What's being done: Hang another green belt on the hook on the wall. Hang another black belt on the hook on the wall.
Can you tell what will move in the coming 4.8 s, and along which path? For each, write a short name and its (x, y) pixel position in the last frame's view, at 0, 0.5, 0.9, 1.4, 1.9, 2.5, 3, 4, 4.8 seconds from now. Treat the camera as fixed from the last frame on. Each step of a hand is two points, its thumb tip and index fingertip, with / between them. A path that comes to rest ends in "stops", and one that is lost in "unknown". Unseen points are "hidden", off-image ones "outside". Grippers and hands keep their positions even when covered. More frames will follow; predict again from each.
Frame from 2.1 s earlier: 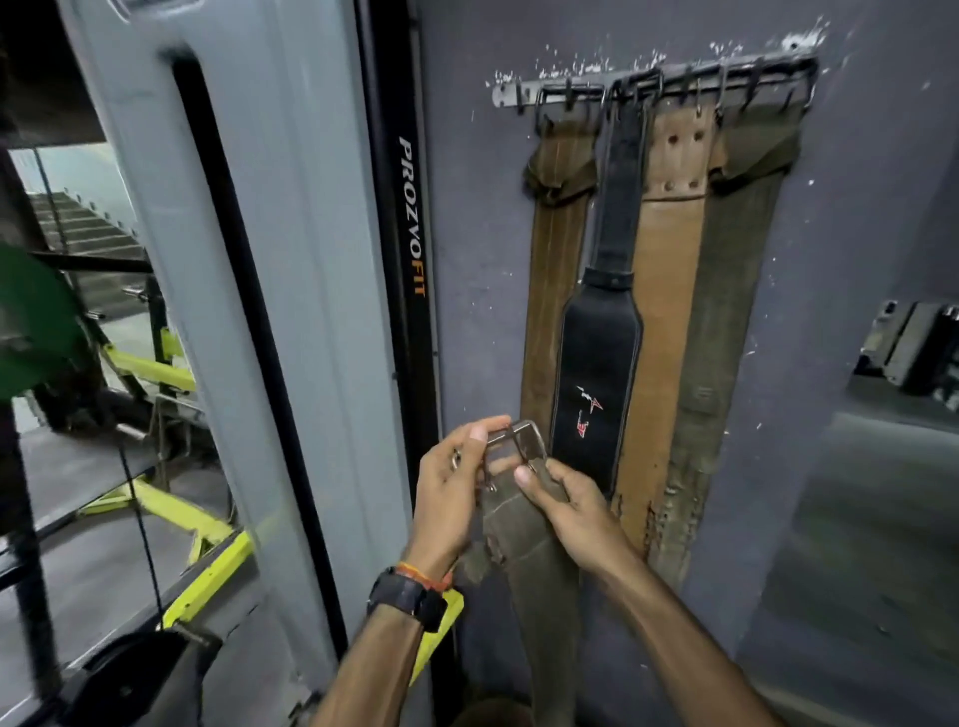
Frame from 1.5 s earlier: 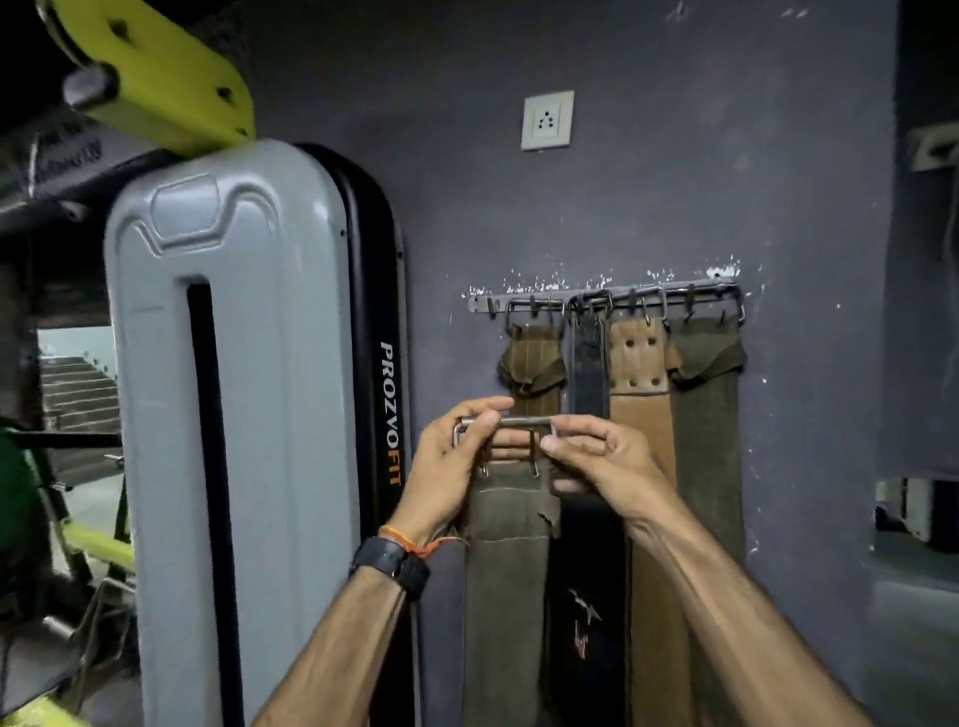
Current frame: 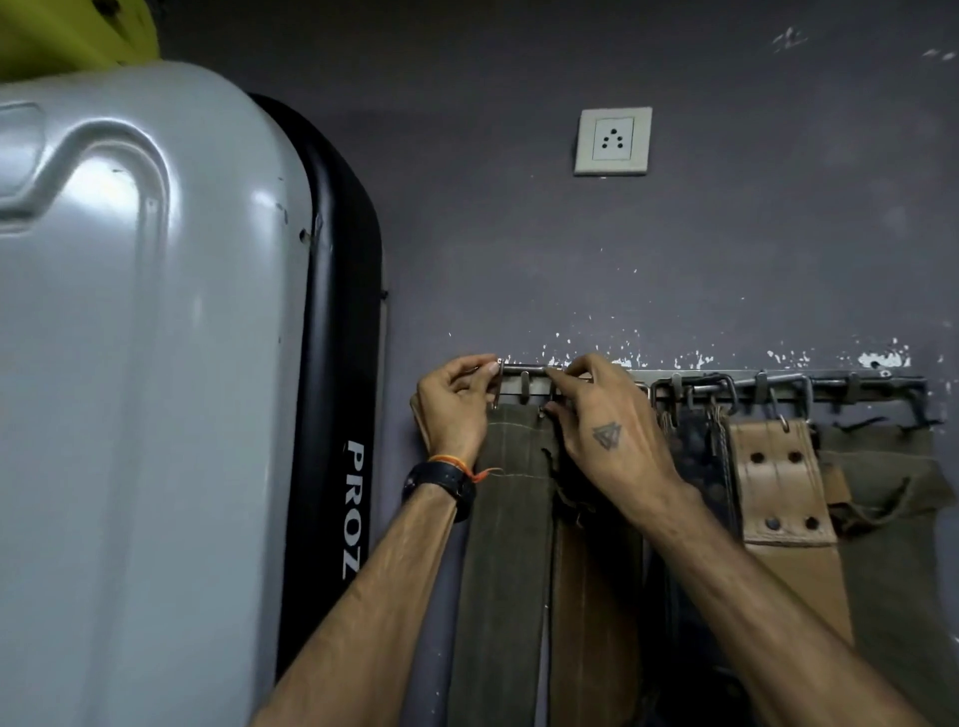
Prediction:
olive green belt: (502, 585) (547, 647) (520, 623) stops
black leather belt: hidden hidden hidden hidden hidden hidden hidden outside (766, 679)
left hand: (490, 366)/(491, 359) (480, 413)/(487, 372) (553, 531)/(554, 508) outside unknown
right hand: (548, 401)/(555, 363) (555, 437)/(558, 376) (589, 585)/(584, 513) outside unknown

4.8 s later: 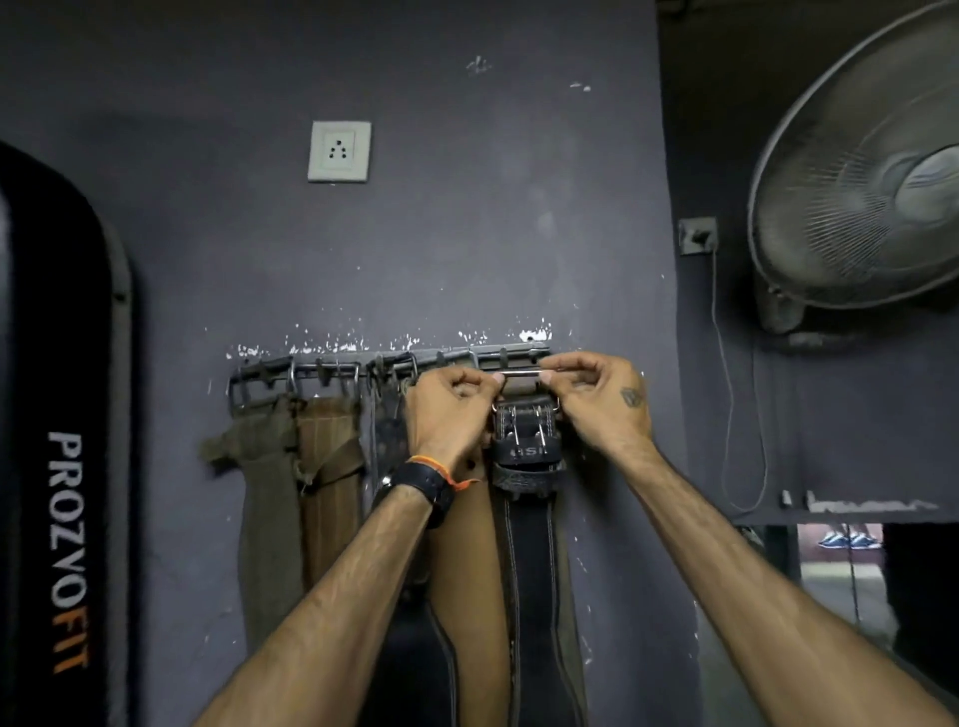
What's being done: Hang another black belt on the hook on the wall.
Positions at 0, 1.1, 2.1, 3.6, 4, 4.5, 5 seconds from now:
black leather belt: (533, 592) (519, 548) (529, 543) outside stops
left hand: (499, 370)/(496, 387) (504, 345)/(497, 340) (497, 351)/(497, 334) outside outside unknown
right hand: (543, 374)/(542, 368) (540, 348)/(549, 345) (518, 347)/(513, 335) unknown

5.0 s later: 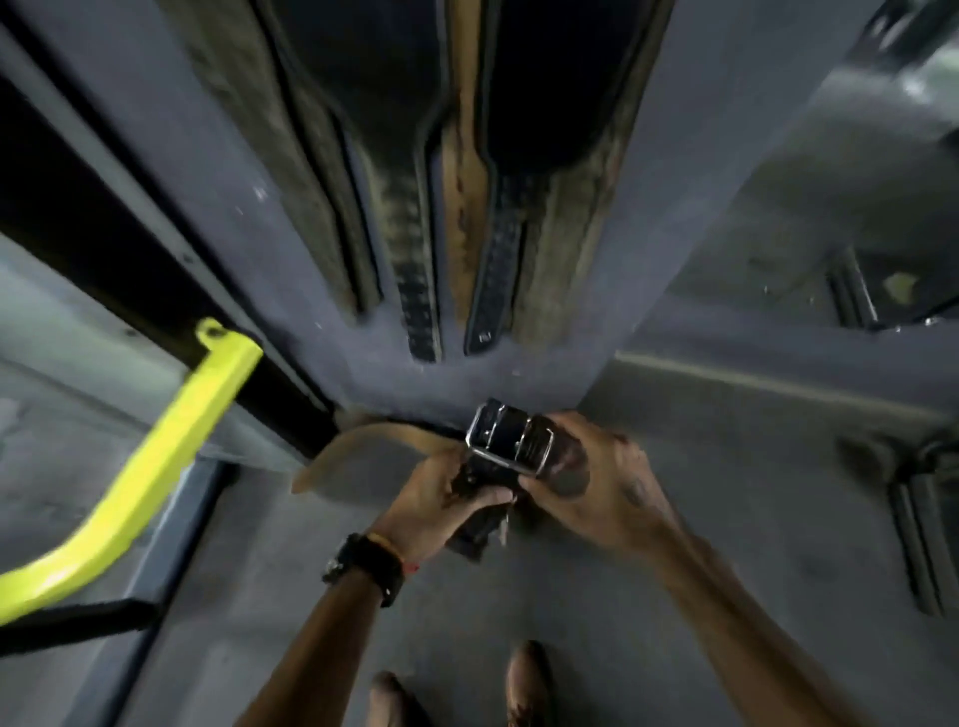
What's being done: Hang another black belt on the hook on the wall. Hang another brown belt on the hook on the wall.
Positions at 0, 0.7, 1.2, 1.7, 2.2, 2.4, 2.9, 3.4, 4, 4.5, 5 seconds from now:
black leather belt: (482, 510) outside hidden hidden hidden hidden hidden hidden hidden hidden hidden
tan brown MSI belt: (424, 429) (424, 429) (424, 429) (424, 429) (424, 429) (424, 429) (424, 429) (424, 429) (424, 429) (424, 429) (404, 498)

